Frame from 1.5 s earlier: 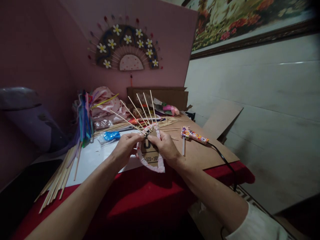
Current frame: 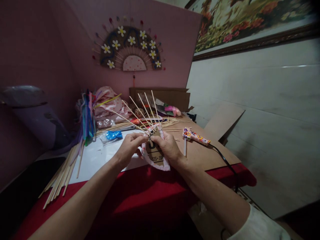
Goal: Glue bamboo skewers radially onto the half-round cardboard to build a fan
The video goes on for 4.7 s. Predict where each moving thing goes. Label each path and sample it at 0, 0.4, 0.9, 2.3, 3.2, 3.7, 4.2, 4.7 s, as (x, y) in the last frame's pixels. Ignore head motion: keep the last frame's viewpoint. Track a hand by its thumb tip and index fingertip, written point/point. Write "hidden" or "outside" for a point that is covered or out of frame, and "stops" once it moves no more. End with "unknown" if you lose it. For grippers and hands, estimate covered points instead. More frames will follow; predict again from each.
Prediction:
left hand: (149, 137)/(150, 144) (149, 135)/(149, 144) (148, 136)/(149, 142) (140, 129)/(137, 134) (141, 129)/(138, 134) stops

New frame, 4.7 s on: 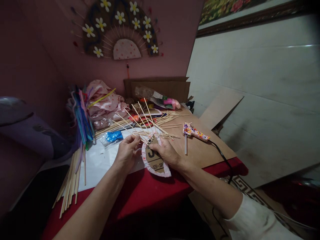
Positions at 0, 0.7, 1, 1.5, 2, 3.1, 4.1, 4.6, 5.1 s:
left hand: (144, 136)/(139, 142) (143, 136)/(139, 142) (142, 135)/(138, 142) (141, 136)/(139, 143) (141, 136)/(138, 144) (139, 135)/(139, 143) (140, 135)/(140, 143) (146, 137)/(146, 144) (147, 139)/(146, 144)
right hand: (150, 146)/(150, 145) (149, 144)/(150, 145) (146, 145)/(147, 143) (146, 145)/(145, 140) (146, 146)/(146, 143) (146, 145)/(144, 141) (146, 145)/(145, 141) (148, 143)/(148, 140) (149, 143)/(149, 140)

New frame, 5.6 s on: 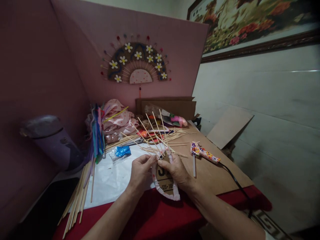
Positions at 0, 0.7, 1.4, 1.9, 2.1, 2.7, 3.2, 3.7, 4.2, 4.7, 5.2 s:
half-round cardboard fan with bamboo skewers: (165, 175) (165, 174) (165, 174) (166, 174) (165, 172) (163, 169) (163, 169) (164, 169) (163, 167) stops
left hand: (157, 156)/(155, 162) (153, 154)/(154, 157) (154, 155)/(152, 158) (154, 155)/(152, 158) (153, 154)/(150, 157) (151, 152)/(150, 154) (155, 155)/(150, 153) (156, 156)/(149, 151) (148, 152)/(150, 154) (149, 152)/(149, 157) (149, 158)/(149, 156)
right hand: (158, 161)/(158, 157) (159, 160)/(158, 156) (159, 160)/(157, 158) (163, 155)/(157, 156) (162, 157)/(158, 157) (160, 165)/(158, 158) (159, 165)/(157, 157) (159, 166)/(157, 157) (160, 163)/(158, 155) (161, 160)/(160, 154) (162, 159)/(161, 153)

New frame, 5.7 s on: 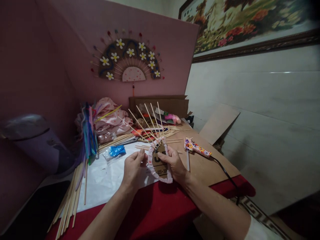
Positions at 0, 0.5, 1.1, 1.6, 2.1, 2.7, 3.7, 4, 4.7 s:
left hand: (146, 151)/(147, 157) (149, 151)/(151, 152) (155, 155)/(152, 158) (155, 155)/(155, 155) (154, 155)/(150, 158) (153, 155)/(147, 161) (155, 155)/(149, 160) (153, 155)/(148, 160) (156, 154)/(153, 157)

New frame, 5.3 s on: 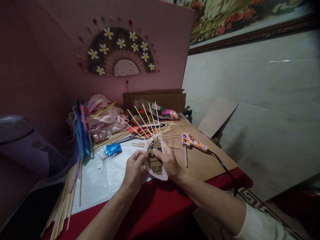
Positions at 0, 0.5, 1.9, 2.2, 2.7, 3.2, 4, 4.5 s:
half-round cardboard fan with bamboo skewers: (155, 159) (156, 158) (157, 157) (157, 157) (140, 141) (152, 138) (148, 161) (137, 152)
left hand: (148, 153)/(147, 156) (148, 152)/(148, 155) (150, 152)/(150, 155) (150, 152)/(150, 156) (135, 145)/(134, 147) (146, 151)/(147, 151) (153, 159)/(156, 157) (140, 150)/(142, 149)
right hand: (154, 149)/(153, 145) (155, 149)/(153, 144) (155, 149)/(155, 144) (155, 150)/(154, 144) (153, 151)/(149, 146) (162, 138)/(159, 144) (153, 142)/(153, 151) (193, 145)/(189, 137)

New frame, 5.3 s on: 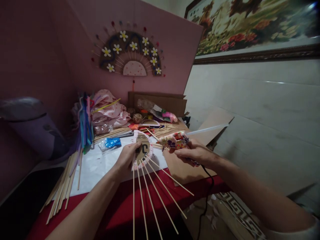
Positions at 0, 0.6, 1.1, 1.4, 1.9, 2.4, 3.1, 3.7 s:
floral hot glue gun: (175, 142) (163, 150) (162, 151) (162, 151) (163, 149) (163, 149) (168, 146) (166, 152)
right hand: (174, 151)/(177, 156) (161, 160)/(155, 158) (161, 161)/(158, 160) (160, 160)/(157, 160) (160, 159)/(158, 160) (161, 159)/(164, 163) (163, 156)/(169, 162) (163, 162)/(160, 162)

